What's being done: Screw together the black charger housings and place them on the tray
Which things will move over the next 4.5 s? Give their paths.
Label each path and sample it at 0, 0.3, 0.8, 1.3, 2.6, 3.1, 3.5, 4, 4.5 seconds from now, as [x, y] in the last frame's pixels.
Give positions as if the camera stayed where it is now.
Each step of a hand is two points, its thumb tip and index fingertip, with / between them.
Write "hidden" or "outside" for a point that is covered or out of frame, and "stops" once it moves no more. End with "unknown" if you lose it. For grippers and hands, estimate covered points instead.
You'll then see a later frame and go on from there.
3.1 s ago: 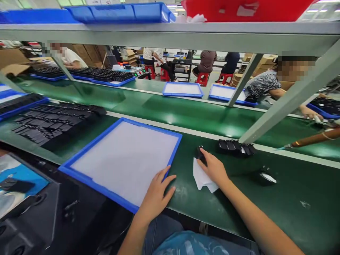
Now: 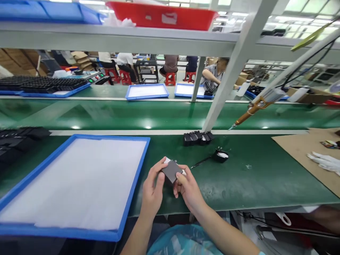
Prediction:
black charger housing: [172, 171] [177, 177] [163, 190] [161, 196] [176, 190] [181, 193] [184, 196] [185, 193] [185, 191]
gold glue dispenser with blue nozzle: [255, 108] [255, 108] [254, 108] [280, 152] [253, 147] stops
left hand: [164, 175]/[167, 167] [181, 182]/[177, 164] [170, 191]/[167, 178] [170, 197]/[167, 180] [177, 192]/[181, 183] [181, 190]/[184, 185] [181, 189]/[183, 185] [185, 196]/[186, 181] [188, 203]/[183, 183]
right hand: [176, 173]/[175, 169] [186, 181]/[180, 171] [239, 116]/[249, 109] [261, 154]/[268, 141] [226, 156]/[223, 143] [225, 155]/[223, 143] [225, 155]/[224, 144] [226, 156]/[225, 144] [238, 158]/[227, 146]

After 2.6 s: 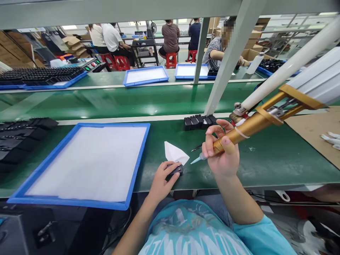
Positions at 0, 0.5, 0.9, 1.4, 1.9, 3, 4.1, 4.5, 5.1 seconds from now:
black charger housing: [176, 171] [180, 174] [183, 176] [184, 173] [184, 171] [187, 170] stops
left hand: [177, 173]/[181, 164] [180, 171]/[183, 167] [180, 170]/[182, 167] [184, 176]/[185, 163] [187, 182]/[182, 165] [187, 178]/[184, 163] [186, 179]/[181, 161] [184, 165]/[183, 156] [190, 170]/[188, 160]
right hand: [223, 136]/[220, 123] [222, 135]/[221, 123] [223, 135]/[222, 124] [223, 136]/[223, 124] [236, 137]/[225, 126] [233, 136]/[224, 126] [233, 138]/[225, 127] [233, 139]/[226, 127] [237, 138]/[226, 130]

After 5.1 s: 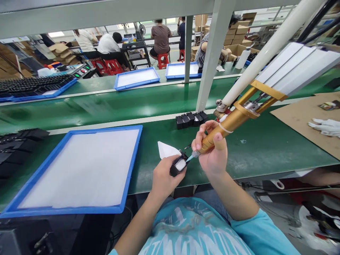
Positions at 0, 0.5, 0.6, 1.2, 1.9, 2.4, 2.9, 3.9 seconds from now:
black charger housing: [178, 166] [177, 166] [176, 166] [180, 164] [175, 164] [175, 165] [174, 167] [168, 197]
gold glue dispenser with blue nozzle: [234, 120] [232, 120] [232, 120] [225, 118] [226, 117] [230, 116] stops
left hand: [182, 168]/[180, 158] [181, 169]/[178, 159] [181, 169]/[178, 159] [186, 167]/[181, 154] [180, 168]/[178, 158] [173, 164]/[177, 157] [177, 168]/[181, 165] [157, 158]/[162, 152]
right hand: [216, 132]/[208, 126] [214, 132]/[206, 126] [214, 132]/[207, 123] [208, 132]/[202, 120] [229, 130]/[207, 121] [230, 125]/[215, 119] [232, 124]/[217, 117] [227, 126]/[224, 119]

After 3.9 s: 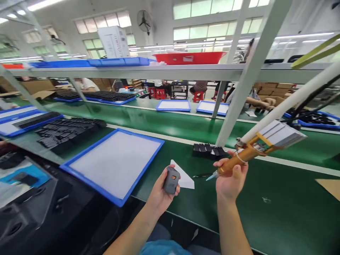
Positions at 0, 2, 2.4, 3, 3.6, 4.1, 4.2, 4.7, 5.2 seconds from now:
black charger housing: [171, 180] [125, 134] [124, 135] [122, 133] stops
black charger housing: [197, 150] [197, 150] [197, 150] [197, 150] [197, 147] [177, 188] [176, 193] [178, 189] [182, 192]
gold glue dispenser with blue nozzle: [244, 155] hidden hidden [246, 154] [251, 153] [248, 152] [245, 153] [243, 158] [238, 157]
left hand: [169, 168]/[174, 166] [126, 139]/[122, 132] [126, 136]/[123, 136] unknown

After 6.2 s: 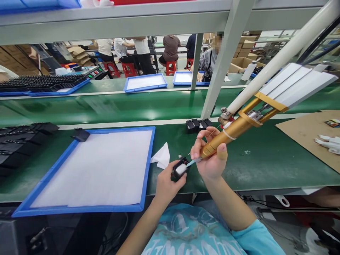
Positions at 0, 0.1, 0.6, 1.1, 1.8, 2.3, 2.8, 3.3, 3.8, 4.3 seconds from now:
black charger housing: [180, 169] [181, 168] [185, 168] [182, 169] [184, 171] [184, 169] [183, 171] [147, 162] [110, 139] [110, 139]
black charger housing: hidden hidden [194, 106] [194, 106] [194, 106] [194, 106] [194, 106] [194, 106] [194, 106] [169, 92]
gold glue dispenser with blue nozzle: [236, 128] [234, 129] [233, 130] [234, 125] [240, 120] stops
left hand: [183, 174]/[181, 162] [184, 173]/[182, 161] [189, 172]/[186, 159] [183, 174]/[183, 163] [187, 171]/[189, 164] [187, 168]/[189, 164] [180, 166]/[178, 156] [141, 154]/[139, 143] [120, 130]/[109, 117] [160, 107]/[155, 104]
right hand: [223, 143]/[209, 131] [221, 143]/[208, 131] [215, 144]/[206, 140] [224, 141]/[215, 124] [229, 132]/[223, 120] [232, 134]/[225, 123] [231, 132]/[227, 121] [230, 132]/[234, 121] [229, 132]/[232, 123] [226, 132]/[229, 124]

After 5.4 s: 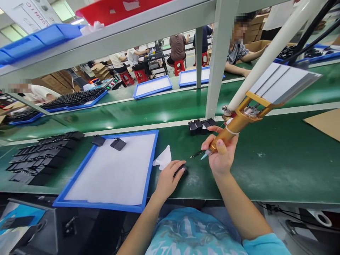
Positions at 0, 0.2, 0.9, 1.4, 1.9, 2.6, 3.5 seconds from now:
black charger housing: [180, 170] [179, 174] [179, 177] [179, 177] [179, 175] [185, 174] [189, 171]
gold glue dispenser with blue nozzle: [236, 125] [236, 125] [229, 132] [228, 136] [225, 134] [222, 135] [229, 121]
left hand: [183, 170]/[185, 162] [182, 176]/[179, 162] [184, 178]/[181, 168] [186, 179]/[182, 170] [186, 177]/[182, 166] [192, 176]/[188, 164] [193, 180]/[182, 159]
right hand: [218, 140]/[225, 128] [218, 140]/[225, 129] [208, 148]/[203, 137] [207, 150]/[203, 146] [208, 150]/[202, 137] [206, 153]/[198, 142] [221, 135]/[212, 124]

